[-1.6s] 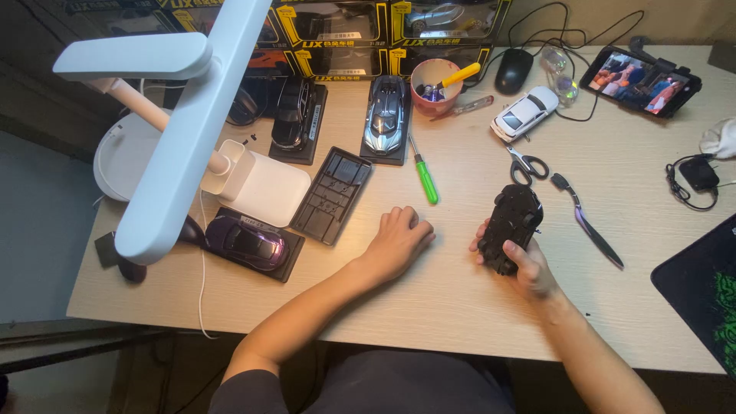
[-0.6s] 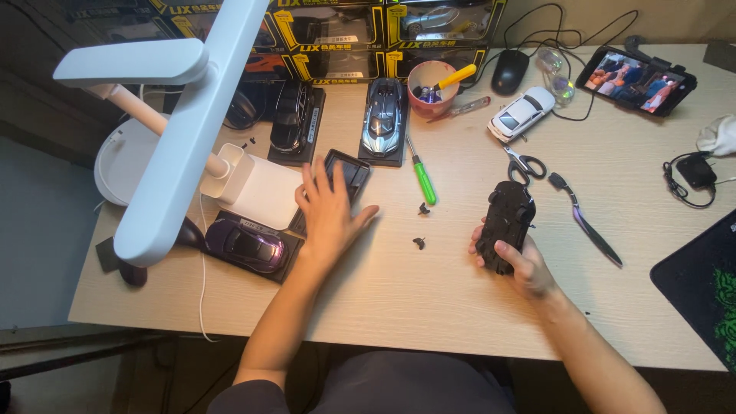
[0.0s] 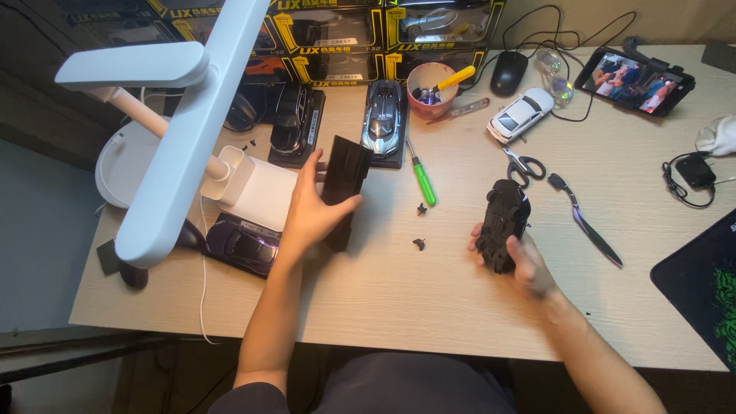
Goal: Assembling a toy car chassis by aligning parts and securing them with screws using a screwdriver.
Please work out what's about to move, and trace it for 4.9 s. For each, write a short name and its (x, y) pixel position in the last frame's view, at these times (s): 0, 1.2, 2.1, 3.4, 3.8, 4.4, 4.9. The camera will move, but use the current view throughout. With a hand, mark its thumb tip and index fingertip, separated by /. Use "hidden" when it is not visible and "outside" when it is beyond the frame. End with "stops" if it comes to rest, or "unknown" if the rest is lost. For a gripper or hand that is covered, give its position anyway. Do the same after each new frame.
dark toy car: (504, 224) (427, 171) (418, 169) hidden hidden hidden hidden
black plastic display base: (344, 190) (395, 184) (386, 175) (408, 171) (388, 155) (349, 130) (354, 121)
left hand: (357, 202)/(317, 149) (386, 161)/(393, 148) (377, 169)/(382, 136) (425, 158)/(431, 152) (392, 148)/(407, 152) (313, 115)/(375, 105) (340, 131)/(369, 113)
right hand: (511, 235)/(485, 222) (427, 165)/(425, 162) (393, 197)/(426, 135) (424, 170)/(413, 154) (458, 148)/(455, 130) (430, 214)/(435, 192) (432, 214)/(439, 192)

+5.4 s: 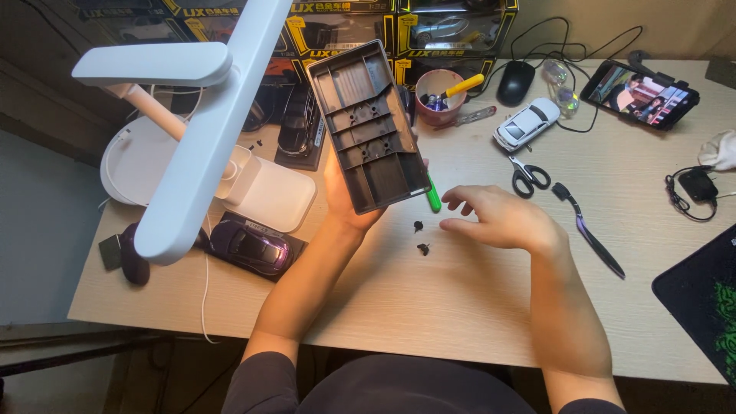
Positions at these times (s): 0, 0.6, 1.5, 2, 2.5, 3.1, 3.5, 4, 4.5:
black plastic display base: (368, 128) (377, 130) (376, 137) (378, 135) (386, 138) (419, 233) (426, 233) stops
small black thumb screw: (423, 248) (423, 248) (423, 248) (419, 246) (433, 231) (458, 204) (456, 208) (441, 218) (441, 219)
left hand: (333, 124)/(387, 105) (318, 129)/(390, 107) (334, 130)/(383, 103) (334, 128)/(381, 103) (344, 134)/(391, 114) (394, 213)/(436, 218) (404, 212)/(440, 219) (406, 221)/(438, 227) (406, 222)/(438, 228)
right hand: (443, 223)/(446, 204) (442, 227)/(447, 207) (431, 240)/(436, 221) (428, 250)/(429, 232) (425, 249)/(422, 242) (458, 209)/(453, 202) (465, 210)/(459, 206) (444, 219)/(444, 219) (444, 220)/(443, 221)

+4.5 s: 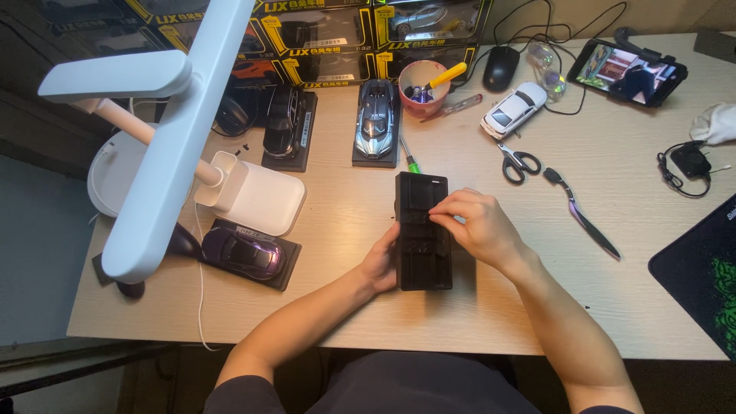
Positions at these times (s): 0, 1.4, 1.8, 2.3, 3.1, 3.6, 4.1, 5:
right hand: (433, 215)/(433, 216) (434, 233)/(439, 226) (435, 216)/(440, 216) (437, 227)/(440, 220) (433, 224)/(439, 216) (437, 225)/(433, 213) (435, 220)/(431, 203) (430, 219)/(428, 208)

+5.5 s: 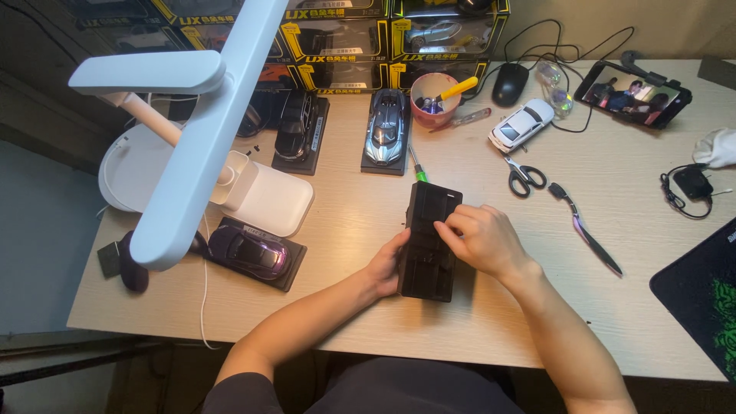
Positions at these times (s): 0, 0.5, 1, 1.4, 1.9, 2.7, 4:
left hand: (411, 225)/(438, 235) (409, 227)/(436, 234) (408, 224)/(439, 232) (412, 228)/(442, 236) (410, 229)/(439, 235) (411, 225)/(442, 237) (395, 224)/(434, 232)
right hand: (437, 224)/(452, 235) (444, 234)/(439, 225) (438, 233)/(435, 221) (439, 232)/(451, 232) (444, 235)/(439, 226) (444, 239)/(439, 229) (431, 232)/(440, 223)

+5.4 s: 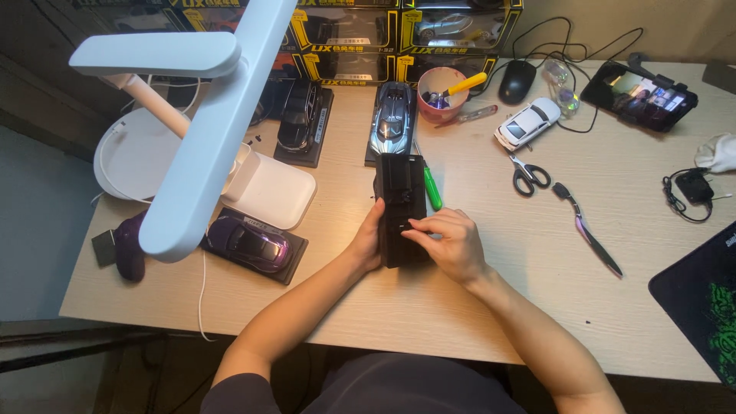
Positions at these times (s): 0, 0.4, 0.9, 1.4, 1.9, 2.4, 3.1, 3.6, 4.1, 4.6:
dark toy car: (377, 187) (381, 189) (386, 194) stops
black plastic display base: (403, 209) (405, 212) (412, 218) stops
left hand: (381, 196)/(416, 199) (390, 200)/(408, 196) (401, 209)/(407, 205) stops
right hand: (407, 231)/(409, 224) (407, 231)/(409, 227) (411, 233)/(411, 233) (406, 237)/(403, 229) (407, 238)/(414, 243) (410, 233)/(416, 233) (412, 236)/(416, 235) (410, 242)/(413, 241) (419, 230)/(415, 232) (413, 235)/(419, 242)

